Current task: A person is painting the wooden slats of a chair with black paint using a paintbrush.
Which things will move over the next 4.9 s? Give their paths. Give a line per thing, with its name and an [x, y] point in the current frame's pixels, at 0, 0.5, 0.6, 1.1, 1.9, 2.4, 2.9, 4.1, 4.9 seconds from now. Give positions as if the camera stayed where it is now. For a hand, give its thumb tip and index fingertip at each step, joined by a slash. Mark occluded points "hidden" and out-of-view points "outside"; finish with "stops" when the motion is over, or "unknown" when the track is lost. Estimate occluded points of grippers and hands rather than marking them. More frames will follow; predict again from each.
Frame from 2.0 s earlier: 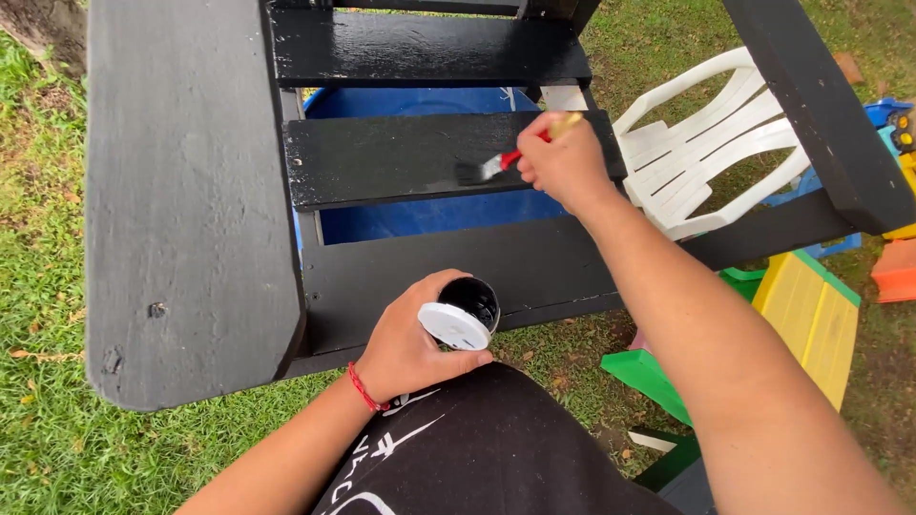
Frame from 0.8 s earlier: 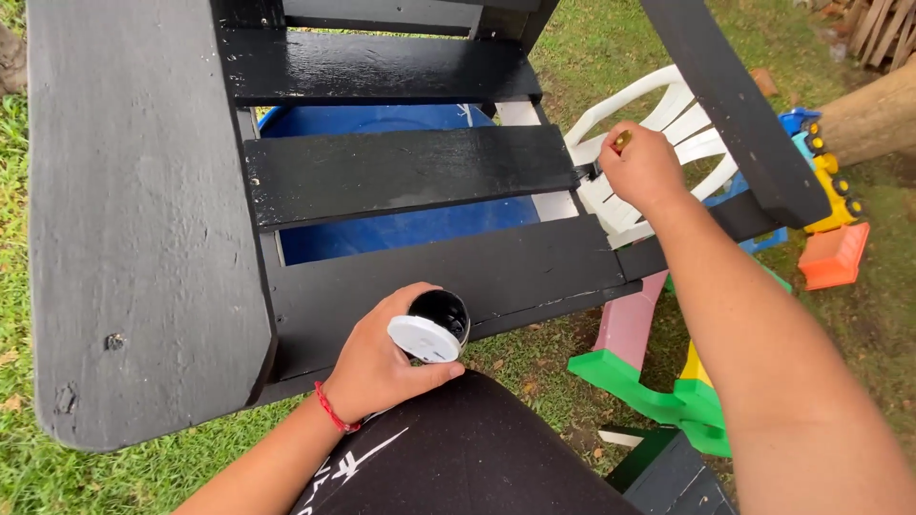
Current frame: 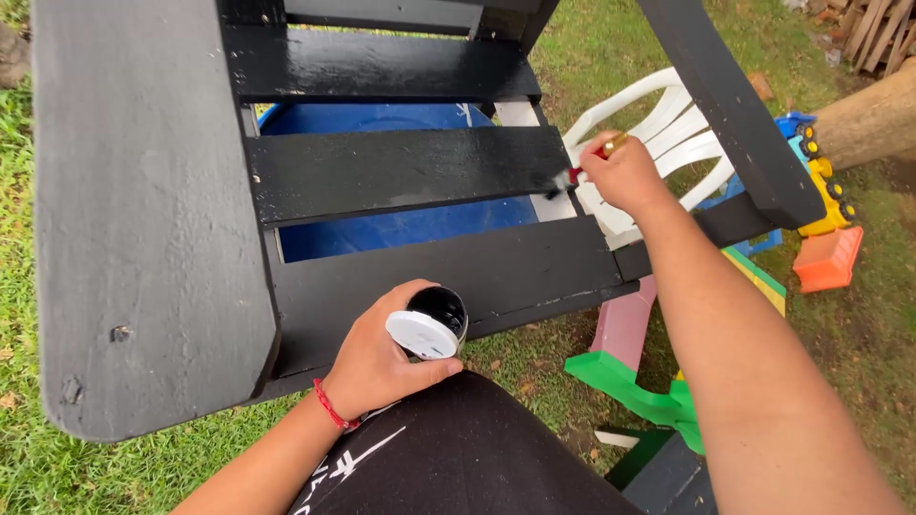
red-handled paintbrush: [584, 167] [554, 193] [578, 167] [543, 164] [589, 166] [570, 159] [616, 128] [519, 94] [427, 165]
right hand: [585, 166]/[581, 166] [558, 193]/[548, 193] [569, 172]/[559, 172] [556, 157]/[552, 160] [593, 155]/[593, 159] [577, 149]/[577, 160] [617, 129]/[609, 146] [519, 89]/[515, 95] [434, 154]/[425, 160]

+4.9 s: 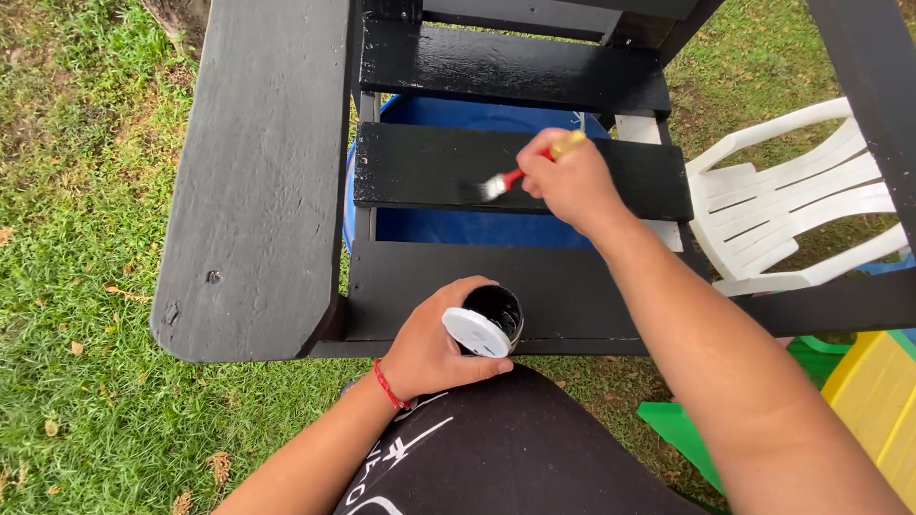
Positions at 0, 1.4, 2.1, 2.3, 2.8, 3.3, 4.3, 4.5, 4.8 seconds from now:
red-handled paintbrush: [522, 170] [664, 190] [572, 195] [643, 211] [500, 177] [588, 215] [604, 192] [703, 208] [641, 184]
left hand: [515, 370]/[496, 282] [514, 374]/[498, 286] [516, 368]/[493, 283] [516, 368]/[492, 284] [519, 372]/[499, 286] [517, 371]/[499, 283] [516, 377]/[508, 299] [515, 379]/[510, 303] [511, 381]/[510, 306]
right hand: [532, 160]/[522, 165] [665, 190]/[655, 186] [577, 191]/[573, 195] [644, 200]/[636, 202] [499, 171]/[501, 191] [590, 202]/[588, 214] [607, 188]/[604, 196] [707, 204]/[702, 210] [645, 175]/[641, 184]

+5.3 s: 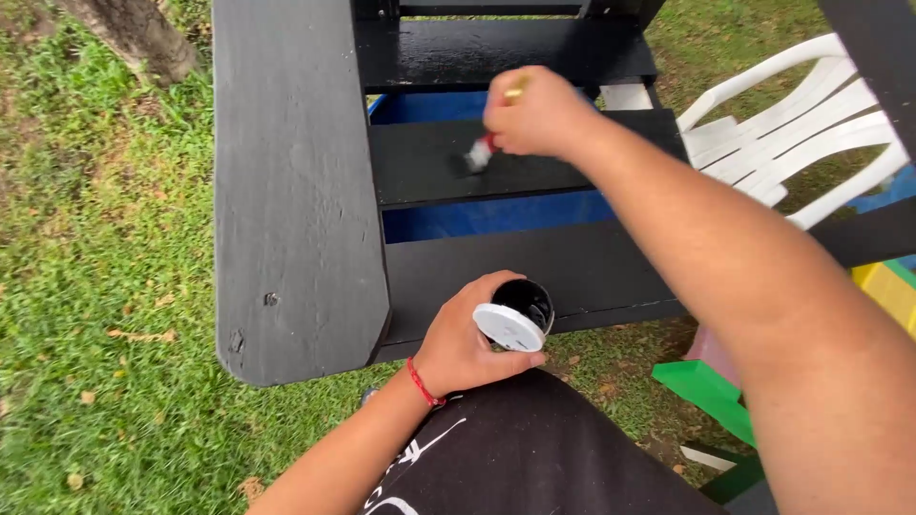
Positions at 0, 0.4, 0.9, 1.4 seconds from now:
red-handled paintbrush: [492, 132] [746, 117] [413, 116] [717, 87]
right hand: [504, 122]/[500, 126] [742, 120]/[739, 129] [432, 99]/[426, 110] [710, 91]/[709, 99]

